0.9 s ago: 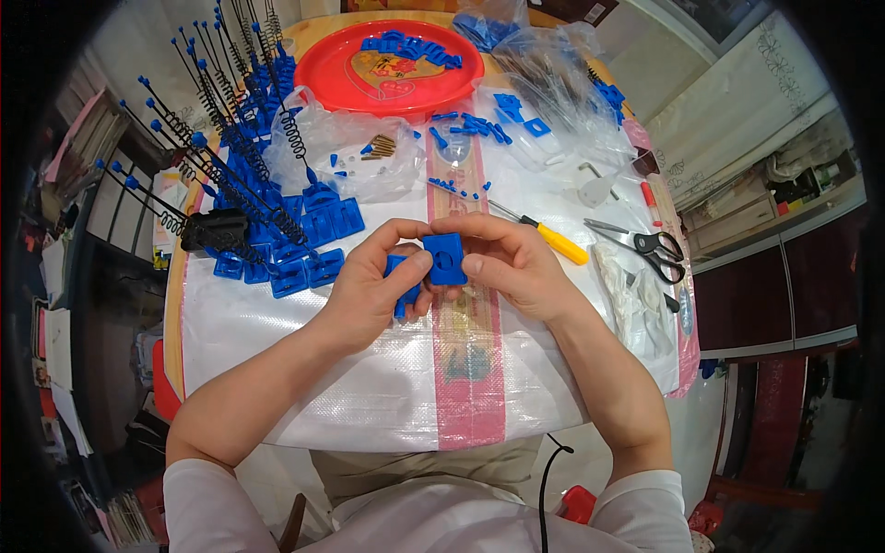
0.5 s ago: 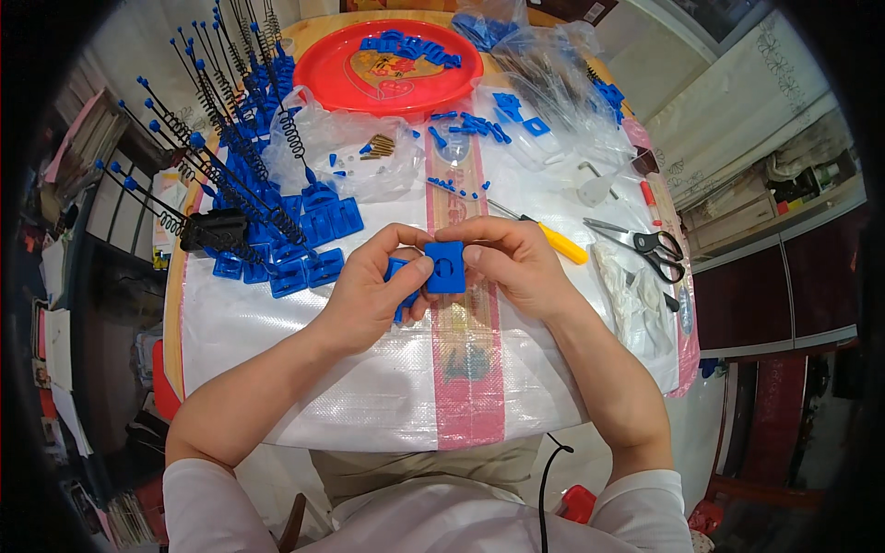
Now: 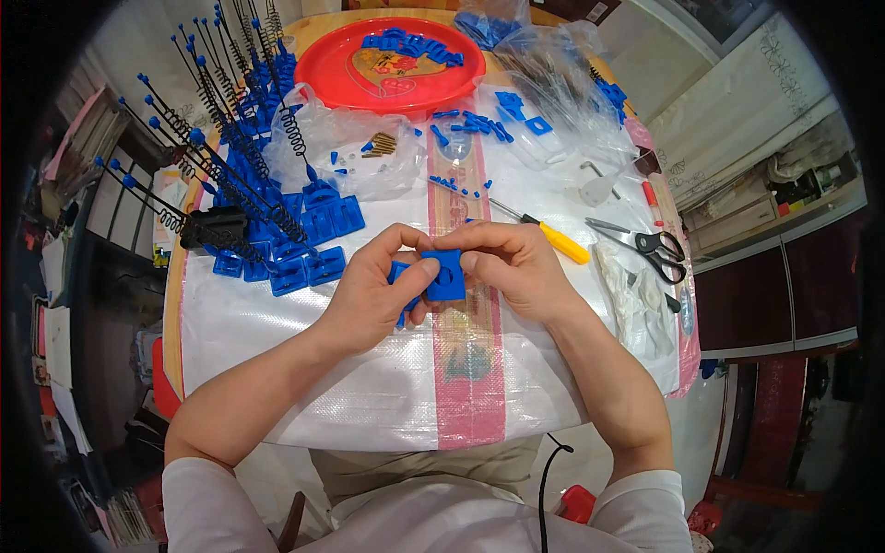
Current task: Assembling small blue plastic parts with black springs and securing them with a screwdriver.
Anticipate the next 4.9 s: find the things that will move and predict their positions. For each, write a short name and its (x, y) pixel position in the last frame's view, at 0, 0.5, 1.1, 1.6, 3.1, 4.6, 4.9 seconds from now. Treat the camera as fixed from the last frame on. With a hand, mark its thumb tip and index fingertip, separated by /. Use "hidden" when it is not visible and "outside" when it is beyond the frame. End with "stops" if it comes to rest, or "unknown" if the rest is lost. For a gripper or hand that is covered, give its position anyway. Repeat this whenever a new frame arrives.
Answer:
blue square plastic base: (442, 275) (443, 278) (437, 266) (443, 248) hidden (376, 205) (376, 205)
blue square plastic base: (347, 214) (347, 214) (347, 214) (347, 214) (353, 213) (467, 223) (466, 224)
handful of small blue plastic parts: (402, 289) (404, 288) (404, 284) (401, 281) (425, 305) (419, 299) (418, 300)
left hand: (434, 264)/(433, 255) (439, 263)/(439, 255) (428, 251)/(435, 244) (430, 251)/(421, 253) (459, 324)/(450, 316) (452, 313)/(447, 306) (453, 314)/(446, 308)
right hand: (468, 267)/(438, 246) (466, 266)/(440, 249) (458, 250)/(432, 236) (456, 253)/(449, 236) (361, 233)/(351, 194) (501, 219)/(458, 196) unknown

